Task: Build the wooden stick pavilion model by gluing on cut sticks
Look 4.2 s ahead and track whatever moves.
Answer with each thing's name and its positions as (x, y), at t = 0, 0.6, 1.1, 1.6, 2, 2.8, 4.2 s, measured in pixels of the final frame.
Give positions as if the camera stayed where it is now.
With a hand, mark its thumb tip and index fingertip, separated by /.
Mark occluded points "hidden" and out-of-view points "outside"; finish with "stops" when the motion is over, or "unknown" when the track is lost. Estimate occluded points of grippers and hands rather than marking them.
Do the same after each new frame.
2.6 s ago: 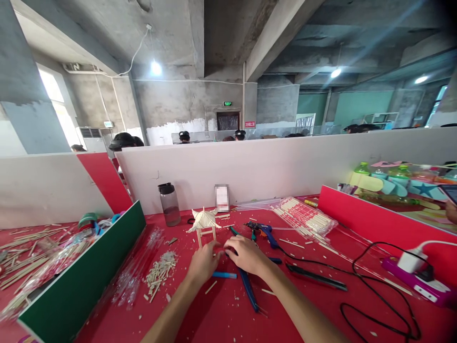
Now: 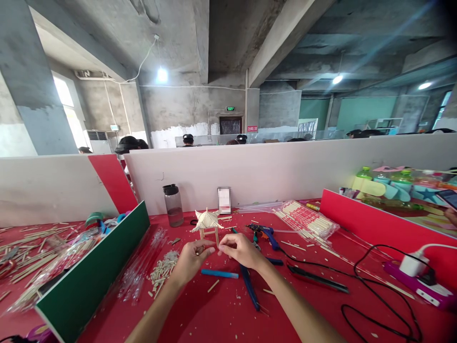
tiny wooden stick piece: (205, 249) (211, 245) hidden hidden hidden hidden (213, 255)
left hand: (215, 246)/(215, 248) (205, 244)/(209, 246) (201, 249)/(203, 251) (206, 259)/(212, 260) (212, 262)/(216, 264) (209, 268)/(215, 272) (214, 254)/(215, 258)
right hand: (219, 247)/(218, 252) (218, 246)/(214, 249) (220, 259)/(215, 256) (220, 258)/(214, 253) (221, 256)/(218, 252) (222, 269)/(222, 271) (220, 258)/(217, 259)

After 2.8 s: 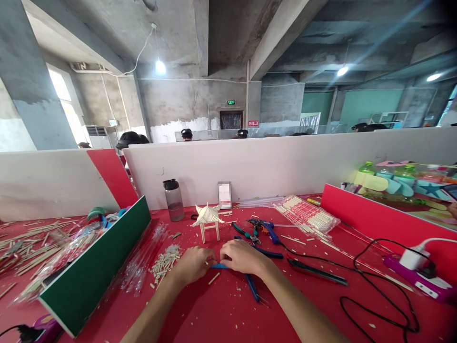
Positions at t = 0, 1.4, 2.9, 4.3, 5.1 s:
left hand: (209, 261)/(216, 265) (214, 247)/(216, 252) (211, 243)/(215, 244) (211, 246)/(214, 245) (199, 240)/(202, 240)
right hand: (222, 262)/(223, 264) (220, 252)/(218, 253) (220, 245)/(212, 245) (216, 244)/(213, 251) (224, 244)/(213, 245)

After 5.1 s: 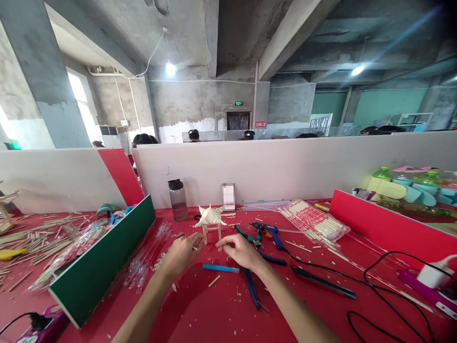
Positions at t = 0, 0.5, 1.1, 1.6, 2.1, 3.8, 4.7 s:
large blue-handled cutters: (247, 272) (247, 272) (247, 272) (247, 272) (247, 272) (237, 252) (222, 245)
left hand: (201, 241)/(204, 241) (176, 232)/(177, 235) (169, 245)/(170, 245) (172, 245)/(173, 245) (174, 242)/(172, 245) unknown
right hand: (225, 247)/(215, 246) (231, 239)/(223, 241) (232, 240)/(224, 244) (235, 241)/(227, 244) (238, 239)/(231, 243) (239, 256)/(237, 254) (225, 242)/(227, 256)

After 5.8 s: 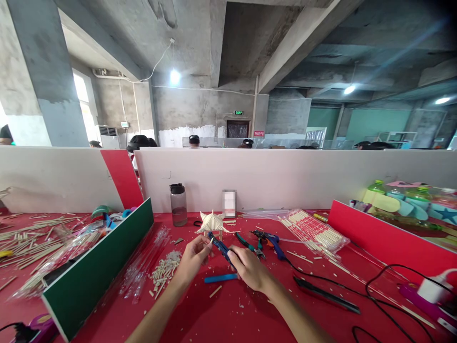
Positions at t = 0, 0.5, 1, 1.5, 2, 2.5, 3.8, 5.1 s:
large blue-handled cutters: (225, 252) (230, 256) (223, 265) (248, 255) (241, 265) (239, 270) stops
short wooden stick: (210, 241) (211, 241) (212, 244) (227, 272) (223, 281) (224, 280) (225, 278) (222, 235)
left hand: (215, 243)/(211, 248) (215, 242)/(211, 249) (216, 245)/(211, 251) (227, 272)/(224, 277) (220, 281)/(222, 286) (221, 280)/(222, 282) (221, 278)/(222, 281) (225, 238)/(224, 241)
right hand: (228, 250)/(231, 265) (231, 259)/(233, 258) (222, 268)/(226, 258) (244, 253)/(252, 252) (235, 262)/(247, 251) (254, 262)/(249, 261) (260, 273)/(249, 267) (227, 232)/(223, 226)

